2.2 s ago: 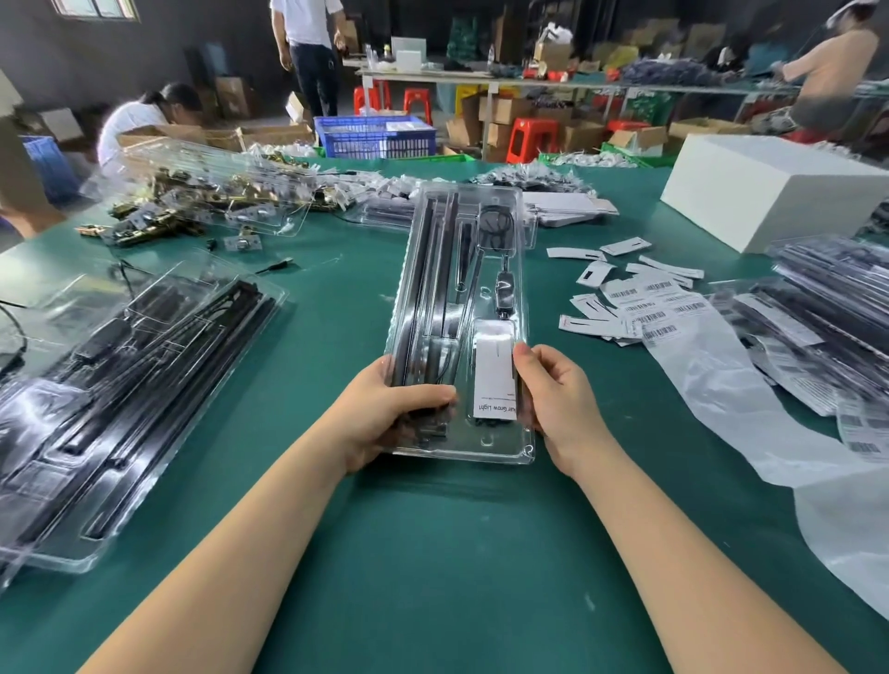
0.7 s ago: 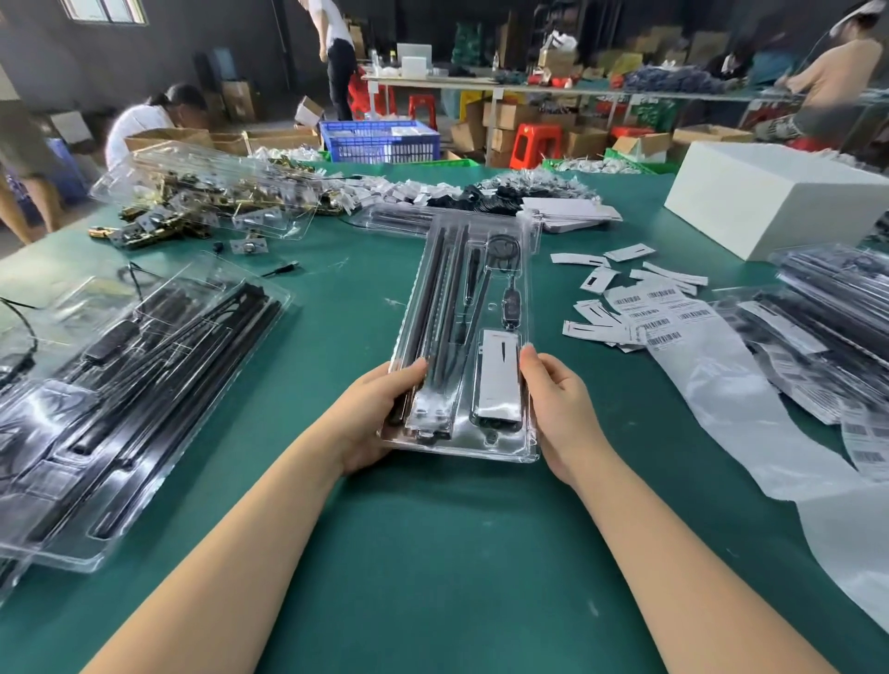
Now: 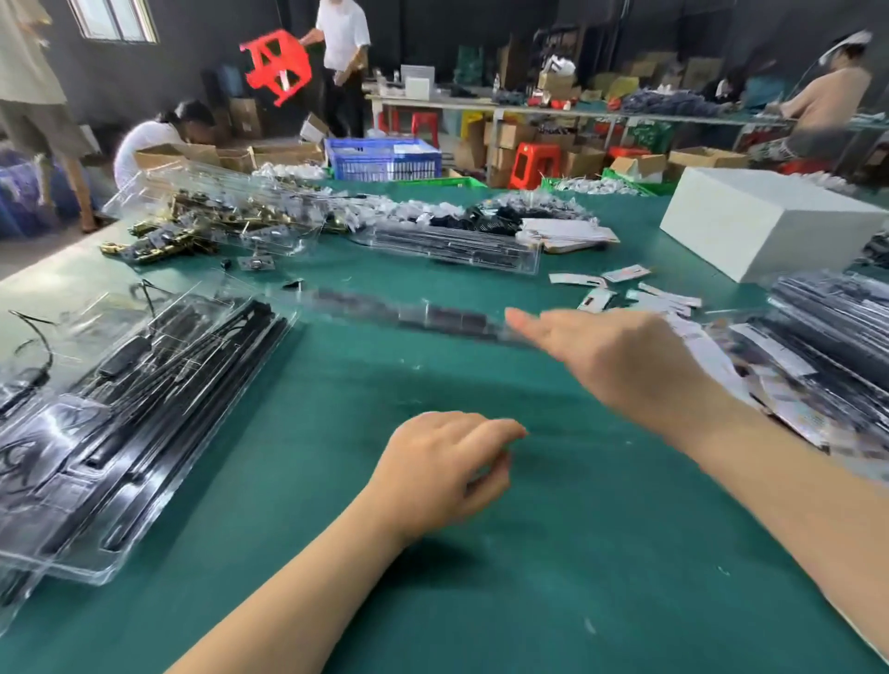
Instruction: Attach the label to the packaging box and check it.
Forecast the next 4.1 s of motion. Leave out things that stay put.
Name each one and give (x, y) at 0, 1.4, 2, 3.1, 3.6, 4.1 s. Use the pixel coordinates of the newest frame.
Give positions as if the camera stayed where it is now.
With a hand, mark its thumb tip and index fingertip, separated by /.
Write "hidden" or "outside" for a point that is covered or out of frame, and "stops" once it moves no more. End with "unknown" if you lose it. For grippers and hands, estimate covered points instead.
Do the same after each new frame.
clear blister pack with black rods and white card: (417, 317) (492, 398) stops
long white barcode label backing strip: (702, 354) (758, 480) (788, 501) (765, 457) (736, 469) (736, 469)
small white barcode sticker: hidden hidden hidden (374, 362) (401, 361) (420, 359)
left hand: (496, 447)/(515, 428) (602, 375)/(605, 354) (686, 345)/(683, 350) (356, 351)/(371, 367) (395, 348)/(395, 364) (421, 364)/(417, 366)
right hand: (580, 330)/(504, 302) (696, 349)/(695, 337) (678, 369)/(673, 359) (683, 344)/(750, 270) (502, 366)/(503, 362) (449, 377)/(451, 384)

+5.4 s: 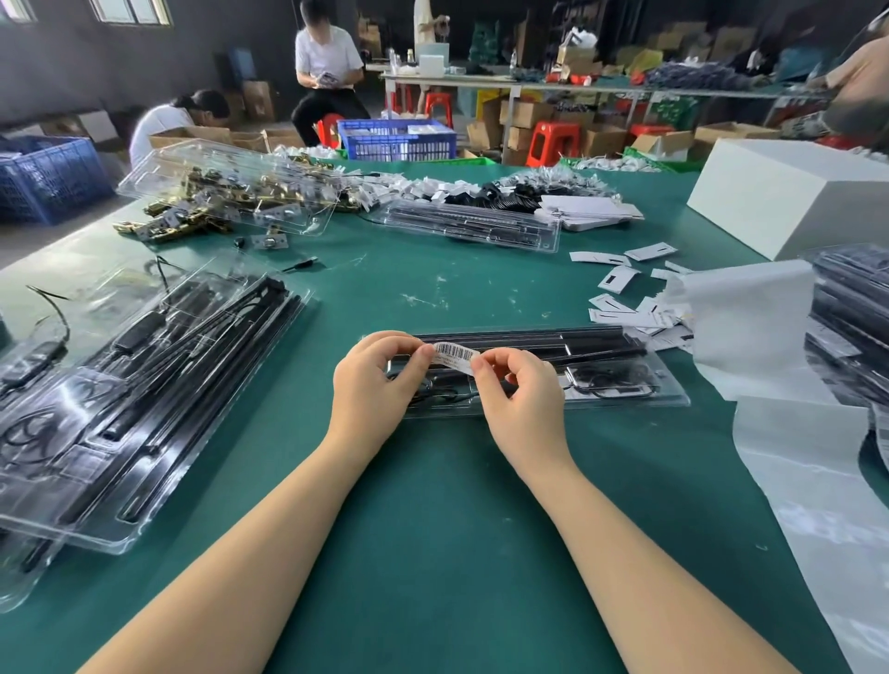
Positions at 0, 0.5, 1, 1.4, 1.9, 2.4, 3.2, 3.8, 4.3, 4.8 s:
clear blister pack with black rods and white card: (525, 370) (525, 370) (525, 370) (525, 370) (525, 370) (501, 370) (498, 371) (488, 235) (392, 331) (433, 301)
small white barcode sticker: (454, 356) (441, 359) (429, 385) (430, 387) (431, 385) hidden hidden hidden hidden hidden
left hand: (431, 346)/(432, 352) (421, 349)/(415, 361) (409, 374)/(399, 386) (408, 378)/(394, 375) (427, 396)/(424, 376) (408, 386)/(417, 356) (386, 384)/(398, 339) (426, 357)/(431, 334) (404, 355)/(409, 354) (406, 335)/(434, 340)
right hand: (476, 353)/(473, 365) (466, 347)/(465, 362) (448, 366)/(456, 383) (453, 370)/(456, 363) (507, 369)/(531, 348) (590, 365)/(623, 354) (597, 359)/(581, 369) (540, 339)/(528, 289) (484, 389)/(466, 321) (555, 343)/(555, 318)

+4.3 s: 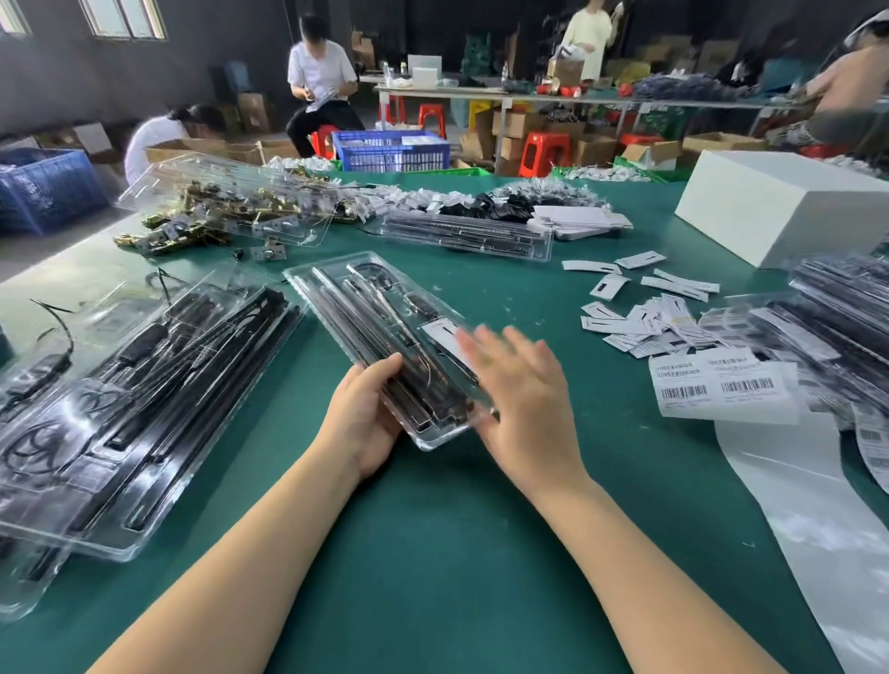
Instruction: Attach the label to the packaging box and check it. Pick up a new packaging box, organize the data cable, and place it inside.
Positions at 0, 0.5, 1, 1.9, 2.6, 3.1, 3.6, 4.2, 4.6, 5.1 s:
clear blister pack with black rods and white card: (393, 341) (426, 320) (616, 308) outside hidden hidden hidden hidden hidden hidden
clear blister pack with black rods: (156, 396) (156, 396) (156, 396) (156, 396) (156, 396) (156, 396) (156, 396) (168, 406) (207, 329) (444, 361)
left hand: (403, 363)/(407, 362) (405, 344)/(432, 348) unknown
right hand: (481, 395)/(463, 329) (549, 350)/(548, 326) unknown

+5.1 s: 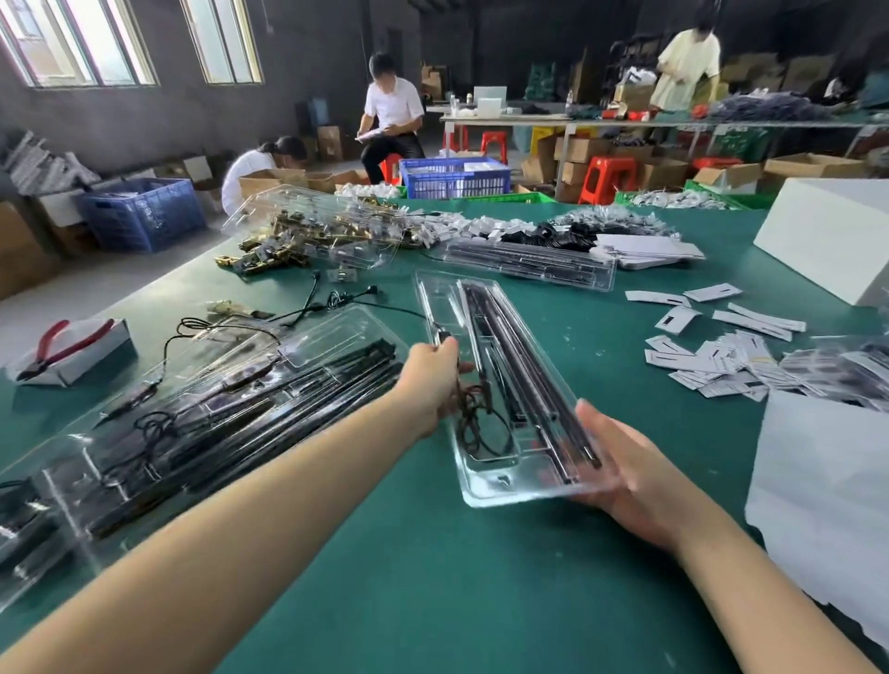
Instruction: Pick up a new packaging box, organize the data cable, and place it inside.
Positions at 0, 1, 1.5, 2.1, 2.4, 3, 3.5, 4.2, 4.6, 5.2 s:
clear blister pack with black rods: (507, 389) (583, 345) (581, 343) (525, 386) (524, 437) (539, 327) (517, 353) (507, 389) stops
black USB cable: (333, 299) (472, 301) (471, 300) (394, 318) (335, 443) (534, 451) (563, 460) (665, 398) (639, 411) (598, 375)
stack of clear blister packs with black rods: (208, 431) (142, 446) (136, 432) (231, 368) stops
left hand: (454, 344)/(453, 359) (190, 358)/(128, 377) (168, 350)/(122, 360) (433, 220)/(419, 170) (434, 308)/(400, 341) (454, 359)/(469, 364) (498, 393)/(504, 394) (482, 441)/(428, 368) (604, 384)/(654, 359) (590, 380)/(605, 400)
right hand: (571, 408)/(534, 420) (607, 402)/(596, 393) (611, 404)/(599, 396) (606, 454)/(576, 418) (644, 484)/(595, 444) (576, 401)/(540, 395) (575, 410)/(566, 394) (639, 395)/(667, 365) (598, 417)/(620, 371) (671, 372)/(647, 372)

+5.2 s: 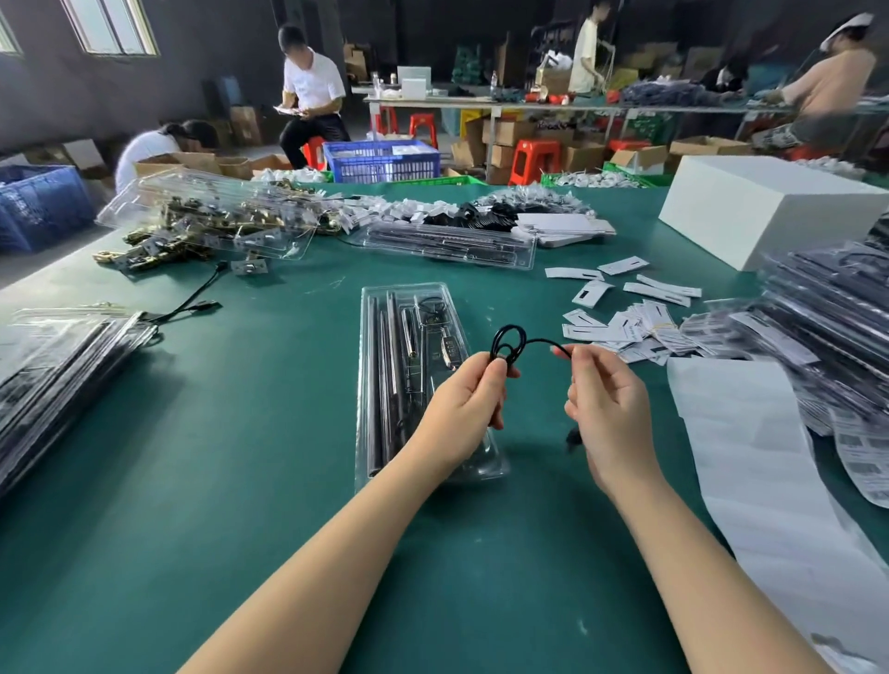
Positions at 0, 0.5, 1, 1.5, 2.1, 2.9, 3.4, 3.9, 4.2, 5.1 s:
black USB cable: (508, 354) (508, 369) (511, 368) (470, 356) (485, 357) (506, 359) (490, 362) (488, 365) (495, 367) (521, 384)
left hand: (501, 360)/(518, 379) (508, 368)/(525, 361) (527, 358)/(535, 374) (459, 332)/(481, 335) (486, 343)/(507, 341) (501, 360)/(514, 346) (494, 342)/(509, 344) (497, 356)/(511, 345) (499, 358)/(515, 364) (516, 380)/(541, 375)
right hand: (576, 345)/(554, 347) (548, 353)/(559, 329) (517, 375)/(549, 373) (496, 407)/(520, 398) (551, 360)/(551, 344) (544, 361)/(547, 363) (513, 388)/(515, 389) (547, 373)/(570, 356) (541, 370)/(544, 354) (533, 368)/(541, 360)

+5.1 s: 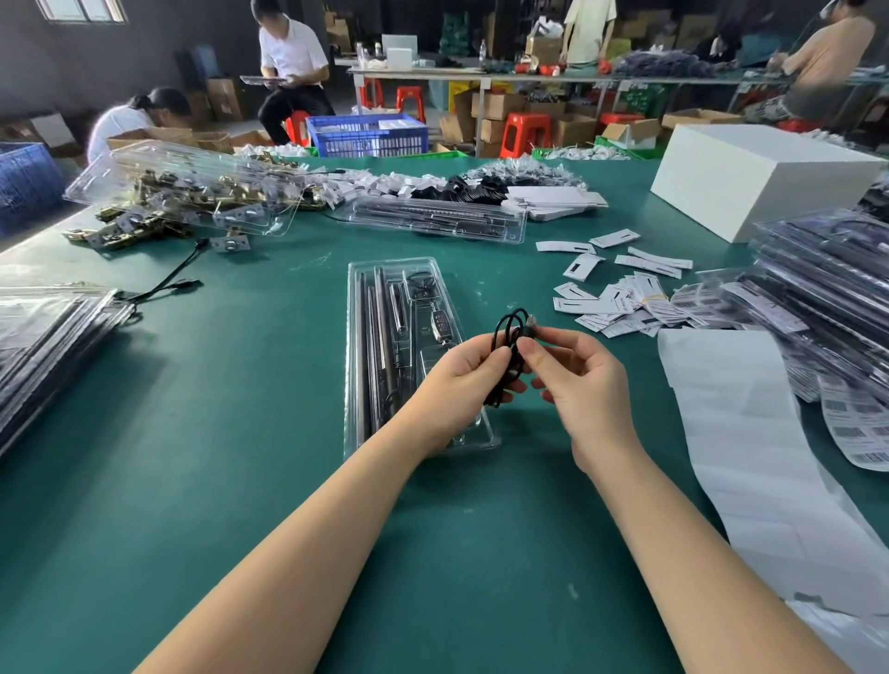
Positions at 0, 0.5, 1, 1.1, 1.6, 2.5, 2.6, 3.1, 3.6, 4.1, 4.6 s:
clear blister pack with black rods: (408, 350) (408, 350) (408, 350) (408, 350) (412, 348) (408, 350) (408, 350) (408, 350) (408, 350) (408, 350) (434, 343)
black USB cable: (510, 354) (524, 339) (511, 344) (515, 344) (561, 361) (503, 378) (499, 375) (496, 366) (489, 363) (491, 361) (512, 381)
left hand: (506, 350)/(531, 345) (525, 362)/(526, 304) (510, 374)/(485, 292) (517, 379)/(488, 290) (490, 418)/(447, 393) (483, 381)/(487, 366) (471, 388)/(490, 365) (474, 398)/(483, 352) (477, 361)/(479, 306) (481, 358)/(464, 332) (487, 453)/(475, 388)
right hand: (522, 338)/(530, 330) (521, 334)/(525, 317) (497, 355)/(506, 326) (505, 350)/(508, 324) (558, 337)/(561, 335) (495, 358)/(491, 364) (493, 359)/(492, 363) (482, 355)/(483, 351) (477, 354)/(480, 349) (477, 349)/(484, 344) (500, 372)/(500, 367)

